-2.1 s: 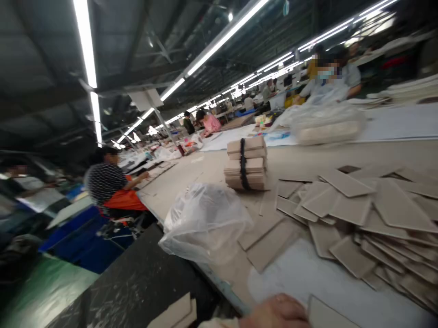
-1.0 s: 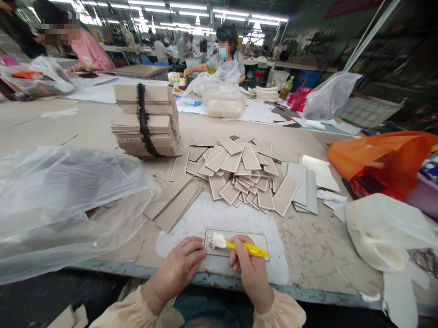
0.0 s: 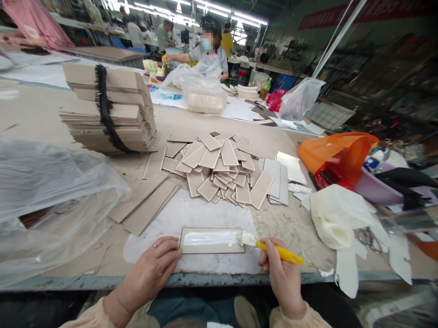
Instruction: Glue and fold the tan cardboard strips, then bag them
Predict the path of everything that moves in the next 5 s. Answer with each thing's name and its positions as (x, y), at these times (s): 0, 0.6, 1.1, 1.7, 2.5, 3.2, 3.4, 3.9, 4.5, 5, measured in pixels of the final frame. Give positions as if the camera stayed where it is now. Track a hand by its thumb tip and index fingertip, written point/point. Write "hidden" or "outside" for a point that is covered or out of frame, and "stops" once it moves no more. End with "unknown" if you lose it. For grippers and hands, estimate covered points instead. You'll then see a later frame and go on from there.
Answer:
yellow glue brush: (270, 249) (214, 249) (246, 251) (277, 254) (283, 249) (284, 258) (281, 257) (281, 257) (273, 256) (265, 245)
tan cardboard strip: (149, 207) (149, 207) (149, 207) (149, 207) (147, 209) (149, 207) (146, 207) (142, 217) (232, 269) (223, 246)
left hand: (176, 257)/(185, 254) (177, 256)/(185, 254) (176, 257)/(184, 255) (177, 257)/(184, 255) (153, 228)/(151, 218) (141, 223)/(134, 214) (136, 225)/(130, 217) (124, 225)/(122, 219) (190, 276)/(199, 266) (172, 258)/(183, 252)
right hand: (267, 241)/(262, 244) (212, 243)/(205, 247) (243, 244)/(237, 246) (272, 249)/(267, 248) (282, 255)/(277, 246) (278, 260)/(276, 251) (275, 260)/(273, 250) (274, 259)/(271, 249) (261, 259)/(262, 264) (255, 247)/(258, 247)

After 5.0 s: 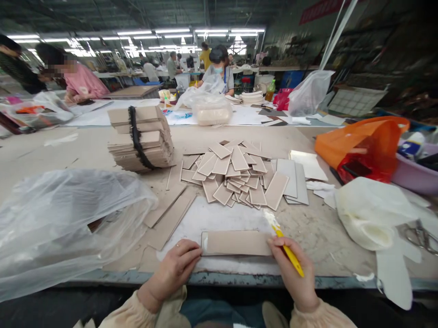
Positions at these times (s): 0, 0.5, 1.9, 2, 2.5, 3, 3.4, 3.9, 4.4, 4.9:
yellow glue brush: (283, 243) (272, 238) (269, 238) (269, 238) (268, 238) (267, 237) (266, 238) (266, 238) (232, 244) (271, 240)
tan cardboard strip: (240, 243) (233, 240) (231, 240) (230, 240) (230, 240) (232, 240) (231, 240) (231, 240) (234, 242) (242, 241)
left hand: (196, 257)/(206, 252) (197, 259)/(206, 254) (197, 259)/(205, 256) (197, 259)/(205, 256) (197, 260)/(204, 257) (197, 259)/(205, 257) (198, 259)/(204, 257) (198, 260)/(203, 258) (198, 262)/(204, 255) (223, 259)/(223, 239)
right hand: (273, 246)/(277, 247) (262, 242)/(265, 242) (260, 242)/(260, 242) (260, 242)/(260, 241) (260, 241)/(260, 241) (262, 242)/(258, 241) (262, 242)/(255, 239) (262, 241)/(257, 242) (232, 257)/(228, 255) (265, 252)/(266, 250)

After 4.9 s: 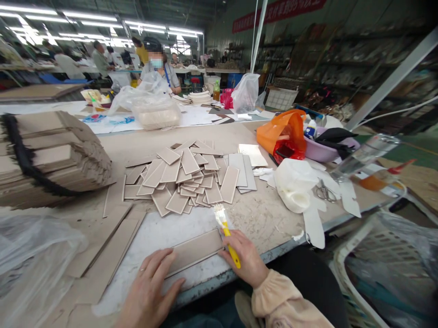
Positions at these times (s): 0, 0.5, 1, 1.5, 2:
yellow glue brush: (227, 237) (230, 236) (230, 236) (230, 237) (189, 260)
left hand: (181, 278)/(179, 256) (205, 258)/(205, 241) (206, 257)/(205, 241) (207, 256)/(205, 241) (172, 288)/(177, 263)
right hand: (223, 251)/(224, 249) (225, 250)/(226, 247) (224, 249)/(226, 247) (223, 250)/(224, 249) (186, 280)/(181, 278)

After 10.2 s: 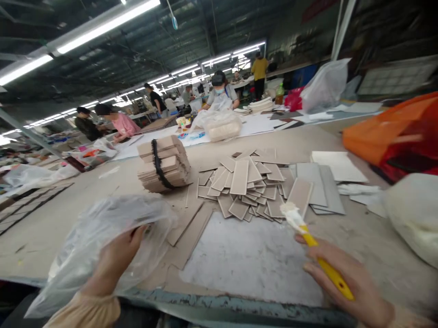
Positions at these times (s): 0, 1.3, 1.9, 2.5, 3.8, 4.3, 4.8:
yellow glue brush: (315, 250) (275, 268) (270, 264) (306, 258) (273, 268) (312, 262) (341, 258)
dark-edged rectangular panel: (142, 229) (265, 268) (265, 266) (270, 265) (266, 264) (271, 263) (272, 263)
left hand: (149, 227)/(147, 229) (236, 285)/(244, 281) (240, 282)/(243, 288) stops
right hand: (308, 266)/(305, 258) (275, 262)/(274, 269) (269, 260)/(269, 267) (301, 251)/(302, 261) (270, 263)/(270, 270) (307, 255)/(309, 264) (335, 250)/(340, 262)

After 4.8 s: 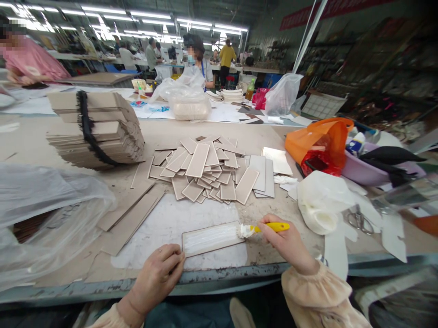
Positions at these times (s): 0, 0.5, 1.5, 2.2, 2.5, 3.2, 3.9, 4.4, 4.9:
yellow glue brush: (264, 229) (263, 226) (266, 213) (259, 217) (261, 217) (260, 221) (249, 221) stops
tan cardboard strip: (135, 220) (135, 220) (133, 220) (164, 229) (170, 226) (222, 238) (214, 238) stops
left hand: (183, 258)/(183, 264) (183, 258)/(183, 264) (124, 244)/(121, 232) (149, 255)/(151, 240) (151, 251)/(153, 237) (181, 255)/(185, 243) (178, 261)/(187, 256) stops
right hand: (261, 223)/(262, 232) (257, 221)/(259, 230) (260, 218)/(256, 209) (255, 223)/(247, 216) (256, 224)/(250, 220) (249, 227)/(257, 228) (239, 227)/(245, 226) stops

